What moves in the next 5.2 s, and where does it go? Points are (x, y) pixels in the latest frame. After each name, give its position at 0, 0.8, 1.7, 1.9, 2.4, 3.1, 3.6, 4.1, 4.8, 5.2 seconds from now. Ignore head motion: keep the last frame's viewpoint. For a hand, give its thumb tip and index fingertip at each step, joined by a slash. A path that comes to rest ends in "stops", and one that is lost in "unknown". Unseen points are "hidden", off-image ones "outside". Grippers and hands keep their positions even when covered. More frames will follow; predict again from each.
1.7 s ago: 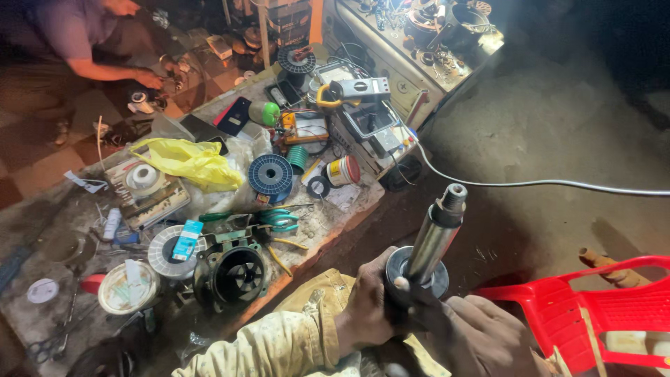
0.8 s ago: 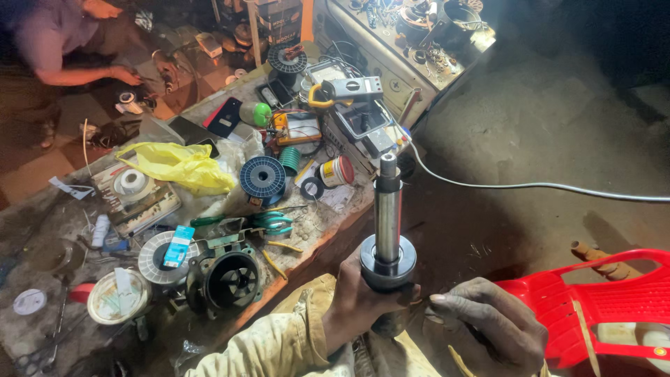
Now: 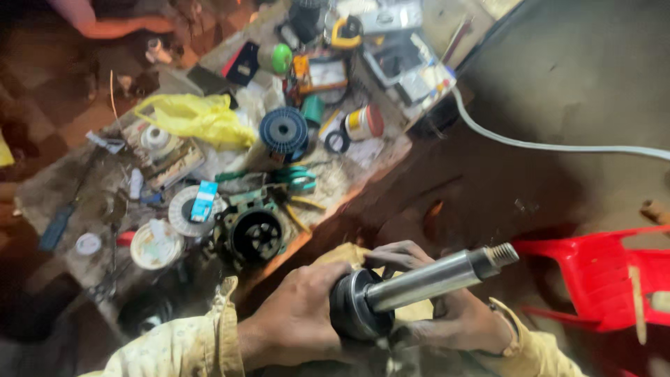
steel rotor shaft with bearing: (372, 299) (373, 293) (365, 293) (360, 289) (352, 287) (350, 292) (355, 294) (354, 292) (356, 300) (358, 301)
left hand: (364, 352)/(367, 290) (368, 337)/(370, 301) (359, 338)/(360, 296) (351, 337)/(355, 295) (346, 336)/(349, 293) (344, 342)/(346, 299) (347, 346)/(350, 301) (350, 344)/(350, 299) (351, 351)/(351, 304) (352, 355)/(355, 300)
right hand: (401, 335)/(371, 274) (384, 328)/(374, 264) (376, 329)/(364, 265) (368, 334)/(359, 262) (363, 327)/(367, 255) (361, 331)/(362, 255) (364, 333)/(363, 258) (366, 327)/(373, 239) (366, 335)/(371, 245) (365, 339)/(375, 240)

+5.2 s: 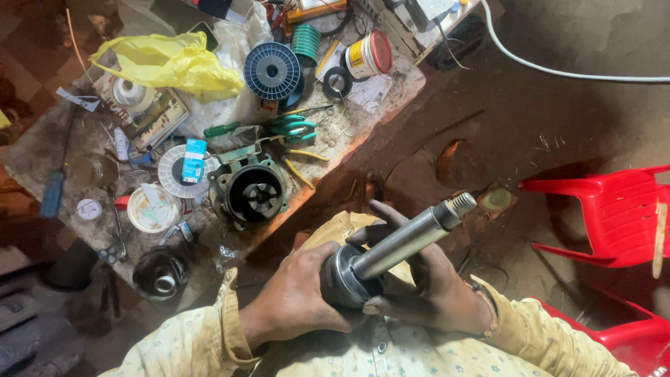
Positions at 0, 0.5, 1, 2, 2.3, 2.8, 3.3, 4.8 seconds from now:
steel rotor shaft with bearing: (361, 269) (355, 267) (261, 252) (389, 194) (435, 204) (455, 220) (405, 198) (405, 236)
left hand: (356, 326)/(359, 265) (356, 327)/(357, 256) (302, 284)/(279, 231) (436, 267)/(392, 166) (452, 282)/(428, 180) (424, 330)/(466, 213) (429, 279)/(412, 183) (362, 251)/(375, 200)
right hand: (370, 310)/(381, 202) (414, 270)/(441, 173) (389, 259)/(391, 180) (354, 256)/(356, 179) (384, 263)/(383, 183) (404, 272)/(393, 178) (417, 270)/(390, 165) (489, 252)/(479, 193)

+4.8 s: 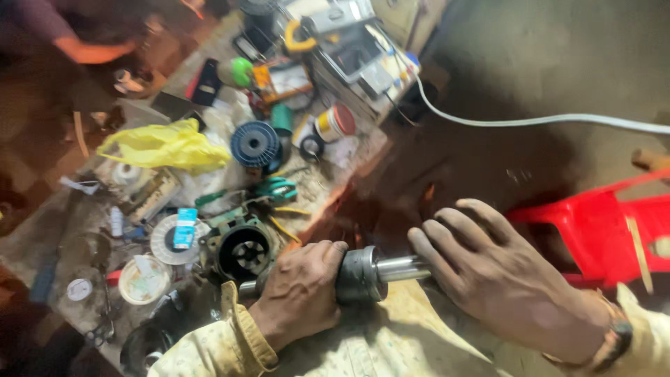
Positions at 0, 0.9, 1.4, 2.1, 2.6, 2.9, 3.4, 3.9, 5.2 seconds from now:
steel rotor shaft with bearing: (372, 272) (373, 299) (373, 304) (375, 305) (380, 304) (383, 305) (378, 307) (377, 287) (320, 196)
left hand: (339, 293)/(345, 244) (361, 321)/(353, 265) (358, 326)/(350, 270) (366, 331)/(354, 275) (369, 333)/(360, 278) (371, 335)/(361, 278) (372, 337)/(362, 275) (350, 310)/(354, 261) (323, 217)/(325, 185)
right hand: (441, 275)/(421, 225) (396, 263)/(385, 252) (384, 280)/(381, 269) (393, 289)/(382, 271) (398, 290)/(392, 270) (401, 285)/(398, 270) (407, 271)/(404, 255) (444, 313)/(418, 268) (330, 223)/(331, 189)

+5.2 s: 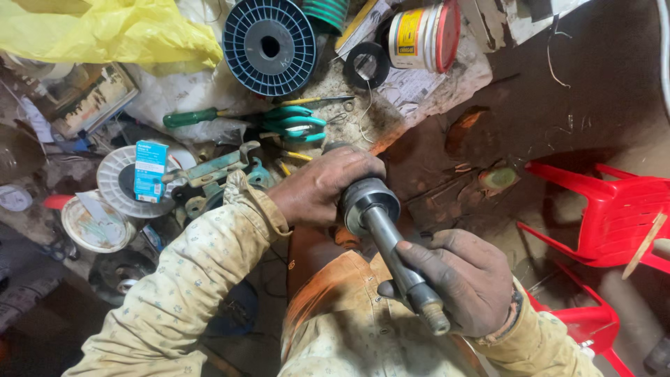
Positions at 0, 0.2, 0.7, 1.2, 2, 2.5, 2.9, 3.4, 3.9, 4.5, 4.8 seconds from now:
steel rotor shaft with bearing: (372, 209) (369, 207) (346, 203) (356, 192) (338, 164) (341, 200) (363, 201) (358, 207) (357, 198) (356, 169) (348, 146)
left hand: (362, 222)/(381, 177) (353, 212)/(373, 167) (358, 367)/(366, 312) (388, 267)/(343, 314) (216, 227)/(310, 157) (369, 222)/(377, 155) (368, 263)/(395, 207) (396, 233)/(406, 197) (365, 178)/(387, 163) (329, 124)/(363, 130) (287, 115)/(334, 115)
right hand: (384, 285)/(407, 244) (376, 273)/(407, 236) (359, 274)/(373, 229) (381, 228)/(392, 190) (365, 159)/(360, 139) (363, 156)/(376, 149) (374, 157)/(360, 117) (373, 163)/(356, 129) (371, 160)/(369, 132) (377, 165)/(365, 123) (388, 161)/(370, 125)

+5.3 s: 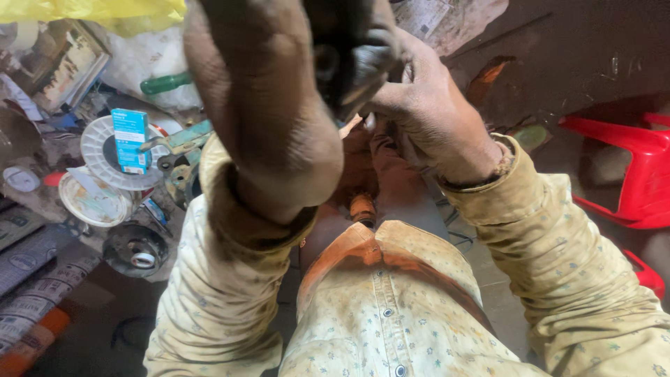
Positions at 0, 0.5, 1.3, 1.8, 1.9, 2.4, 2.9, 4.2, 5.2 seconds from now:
steel rotor shaft with bearing: (323, 61) (320, 81) (314, 117) (291, 129) (296, 122) (301, 117) (332, 96) hidden (292, 105)
yellow-handled pliers: hidden hidden hidden hidden hidden hidden hidden (337, 168) (414, 118)
left hand: (222, 34)/(304, 40) (243, 57)/(333, 62) (161, 93)/(316, 90) unknown
right hand: (353, 90)/(340, 47) (352, 92)/(349, 50) (361, 87)/(343, 67) (369, 127)/(366, 131) (371, 128)/(371, 133) (387, 148)/(390, 147) (312, 141)/(294, 116) (340, 189)/(336, 149) (456, 163)/(414, 118)

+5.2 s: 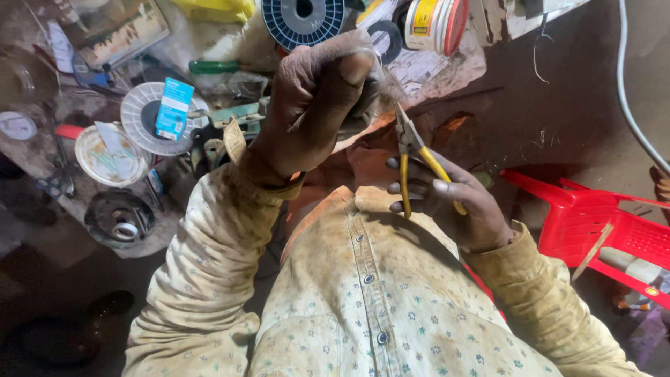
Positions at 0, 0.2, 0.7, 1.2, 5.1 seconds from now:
steel rotor shaft with bearing: (354, 120) (356, 118) (360, 113) (363, 108) hidden
yellow-handled pliers: (412, 150) (435, 147) (440, 121) (505, 36) (435, 92)
left hand: (356, 61)/(356, 107) (366, 60)/(365, 100) (439, 42)/(431, 59) (419, 2)/outside unknown
right hand: (443, 190)/(410, 150) (469, 168)/(427, 137) (544, 148)/(432, 109) (595, 130)/(563, 82) (435, 70)/(474, 36)

